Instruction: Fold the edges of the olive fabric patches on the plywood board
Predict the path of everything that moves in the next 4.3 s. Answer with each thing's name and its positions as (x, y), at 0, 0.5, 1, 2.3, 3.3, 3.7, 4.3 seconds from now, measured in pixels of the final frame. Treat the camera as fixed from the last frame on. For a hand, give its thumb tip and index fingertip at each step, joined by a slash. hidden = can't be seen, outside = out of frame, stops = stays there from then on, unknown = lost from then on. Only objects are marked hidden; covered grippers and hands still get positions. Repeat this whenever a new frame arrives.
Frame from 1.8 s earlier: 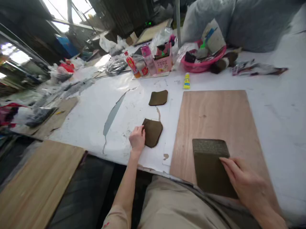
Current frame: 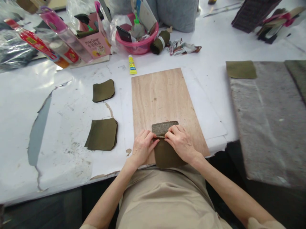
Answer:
left hand: (158, 140)/(157, 138) (158, 139)/(161, 135) (159, 138)/(161, 137) (155, 140)/(158, 137) (154, 141)/(160, 137) (154, 141)/(160, 137) (150, 143)/(155, 138)

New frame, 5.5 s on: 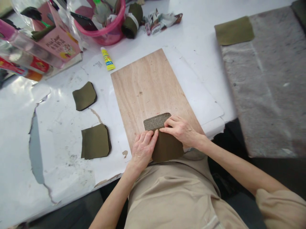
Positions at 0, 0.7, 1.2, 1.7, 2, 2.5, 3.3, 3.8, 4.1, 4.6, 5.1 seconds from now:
olive fabric patch: (167, 145) (169, 145) (170, 145) (170, 145) (171, 145) (171, 145) (171, 145) (166, 144) (165, 145) (165, 145) (165, 151)
left hand: (153, 141)/(159, 131) (156, 141)/(163, 129) (158, 138)/(166, 128) (160, 138)/(168, 128) (160, 138)/(168, 127) (160, 137)/(169, 127) (163, 136)/(173, 126) (148, 142)/(150, 137) (148, 141)/(148, 142) (150, 139)/(152, 134) (163, 137)/(164, 131)
right hand: (166, 131)/(161, 130) (172, 130)/(168, 129) (175, 128)/(170, 127) (178, 128)/(173, 127) (178, 128)/(174, 126) (176, 128)/(173, 127) (183, 128)/(176, 124) (182, 126)/(177, 126) (171, 130)/(172, 128) (170, 130)/(171, 128) (169, 135)/(169, 135)

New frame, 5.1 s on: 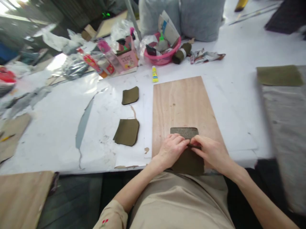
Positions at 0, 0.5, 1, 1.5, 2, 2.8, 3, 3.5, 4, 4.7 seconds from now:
olive fabric patch: (188, 160) (188, 154) (161, 137) (131, 130) (131, 132) (127, 131) stops
left hand: (187, 147)/(189, 143) (172, 142)/(169, 135) (145, 131)/(147, 132) (117, 128)/(119, 129) (118, 128)/(117, 127) (175, 146)/(176, 144) (175, 145)/(175, 145) (175, 143)/(178, 139) (176, 143)/(175, 143) (176, 143)/(173, 142)
right hand: (193, 147)/(194, 148) (199, 148)/(197, 145) (192, 143)/(192, 141) (190, 144)/(190, 141) (191, 143)/(190, 141) (187, 146)/(187, 145) (186, 144)/(186, 143) (185, 145)/(184, 145) (189, 145)/(189, 143) (184, 143)/(182, 142)

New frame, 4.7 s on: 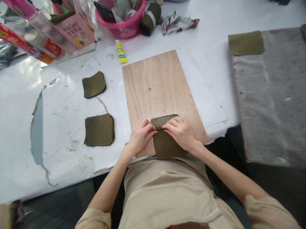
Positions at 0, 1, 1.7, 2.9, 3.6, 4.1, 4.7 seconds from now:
left hand: (157, 131)/(154, 131) (153, 132)/(155, 131) (152, 134)/(157, 131) (148, 135)/(153, 130) (155, 136)/(160, 128) (157, 136)/(162, 127) (159, 136)/(166, 127)
right hand: (165, 129)/(163, 129) (167, 129)/(161, 128) (165, 130)/(160, 129) (164, 130)/(159, 129) (169, 129)/(165, 128) (173, 129)/(168, 127) (176, 129)/(171, 127)

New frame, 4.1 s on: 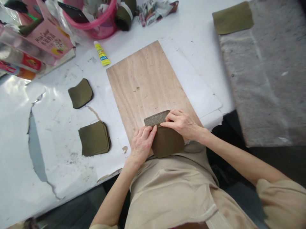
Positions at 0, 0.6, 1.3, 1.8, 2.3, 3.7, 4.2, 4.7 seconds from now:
left hand: (152, 135)/(156, 126) (154, 135)/(160, 125) (157, 135)/(163, 124) (157, 134)/(166, 123) (159, 133)/(168, 123) (148, 137)/(149, 131) (149, 136)/(149, 135) (149, 135)/(148, 135)
right hand: (167, 125)/(162, 125) (170, 125)/(165, 124) (172, 124)/(167, 123) (176, 123)/(171, 122) (177, 122)/(174, 122) (185, 122)/(178, 121) (171, 125)/(170, 123) (169, 127)/(170, 123)

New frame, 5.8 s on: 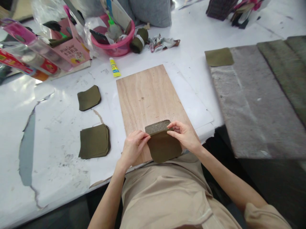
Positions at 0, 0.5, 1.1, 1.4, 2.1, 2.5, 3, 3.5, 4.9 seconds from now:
olive fabric patch: (164, 146) (162, 146) (109, 142) (98, 140) (97, 141) (93, 141) stops
left hand: (150, 137)/(150, 138) (156, 133)/(156, 137) (95, 138)/(98, 138) (79, 139)/(83, 139) (84, 139)/(80, 137) (126, 136)/(128, 133) (151, 138)/(150, 137) (151, 137)/(150, 133) (152, 137)/(148, 137)
right hand: (168, 132)/(168, 129) (167, 131)/(165, 127) (164, 134)/(165, 129) (164, 135)/(164, 129) (164, 133)/(162, 131) (162, 136)/(161, 133) (160, 136)/(159, 133) (159, 135)/(159, 136) (160, 134)/(159, 133)

